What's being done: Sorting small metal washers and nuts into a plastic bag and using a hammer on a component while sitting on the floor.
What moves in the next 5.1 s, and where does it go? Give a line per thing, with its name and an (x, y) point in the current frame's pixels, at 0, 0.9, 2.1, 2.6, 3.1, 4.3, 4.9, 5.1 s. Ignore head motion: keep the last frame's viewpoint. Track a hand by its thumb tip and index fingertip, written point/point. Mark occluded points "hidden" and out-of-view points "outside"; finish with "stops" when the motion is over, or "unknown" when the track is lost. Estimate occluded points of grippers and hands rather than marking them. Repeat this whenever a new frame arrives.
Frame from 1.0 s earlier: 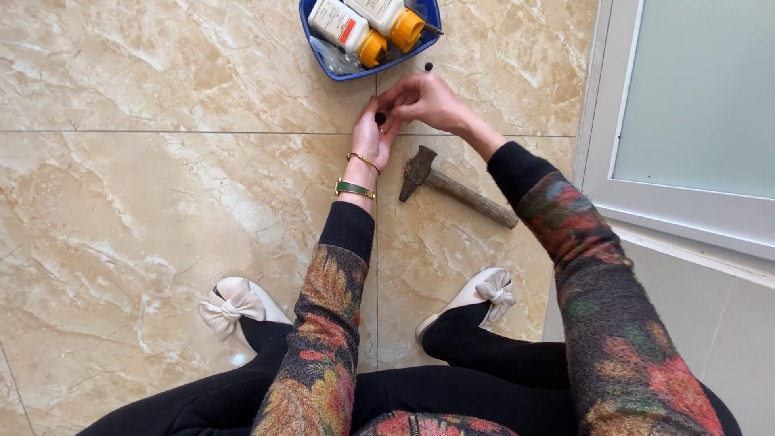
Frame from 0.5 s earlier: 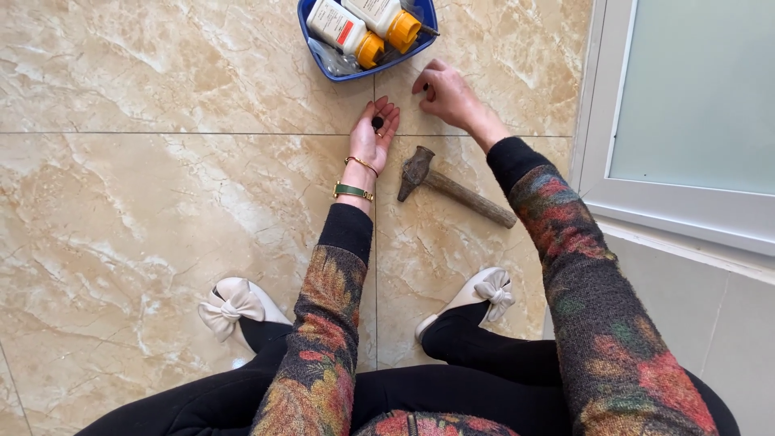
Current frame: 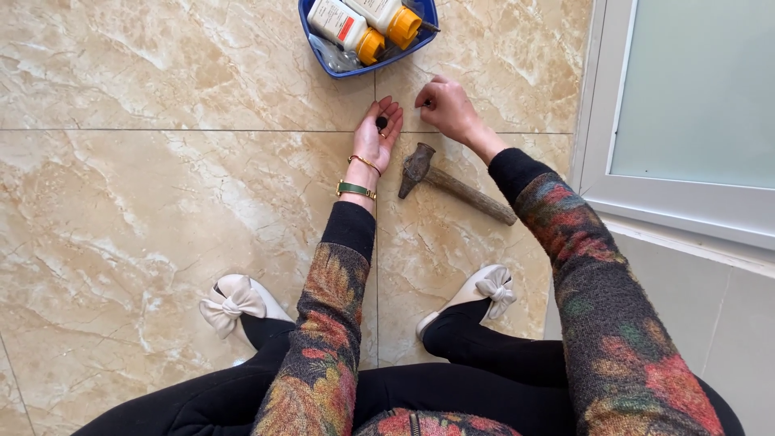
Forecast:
blue plastic tub with bottles: (368, 29) (364, 31) (294, 60) (265, 49) (303, 89) outside outside outside
white cabinet door with frosted glass: (688, 107) (688, 107) (712, 134) (518, 55) outside hidden hidden hidden
left hand: (375, 102)/(389, 98) (326, 60)/(315, 84) (266, 110)/(271, 129) (241, 104)/(255, 121) (261, 129)/(263, 151) (409, 89)/(391, 112) (366, 67)/(351, 110) (359, 66)/(353, 111)
right hand: (425, 109)/(419, 106) (683, 160)/(710, 145) (636, 195)/(686, 222) unknown

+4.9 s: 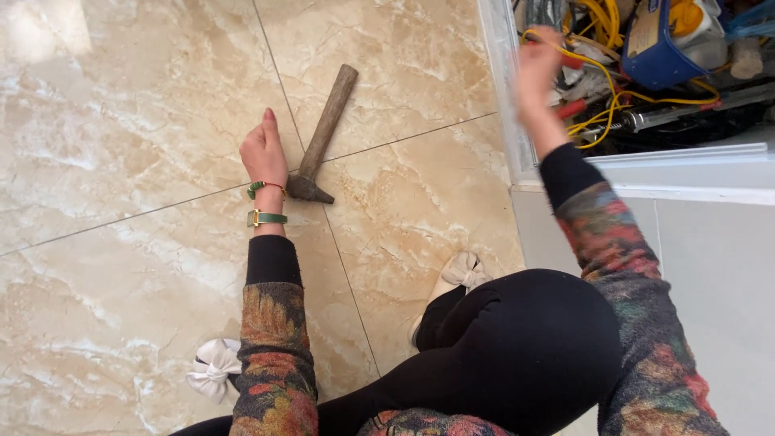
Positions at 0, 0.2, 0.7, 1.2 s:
hammer with wooden handle: (323, 136) (323, 136) (334, 156) (527, 50)
right hand: (526, 53)/(529, 26) (379, 117)/(331, 105) (346, 162)/(328, 140) (520, 66)/(538, 51)

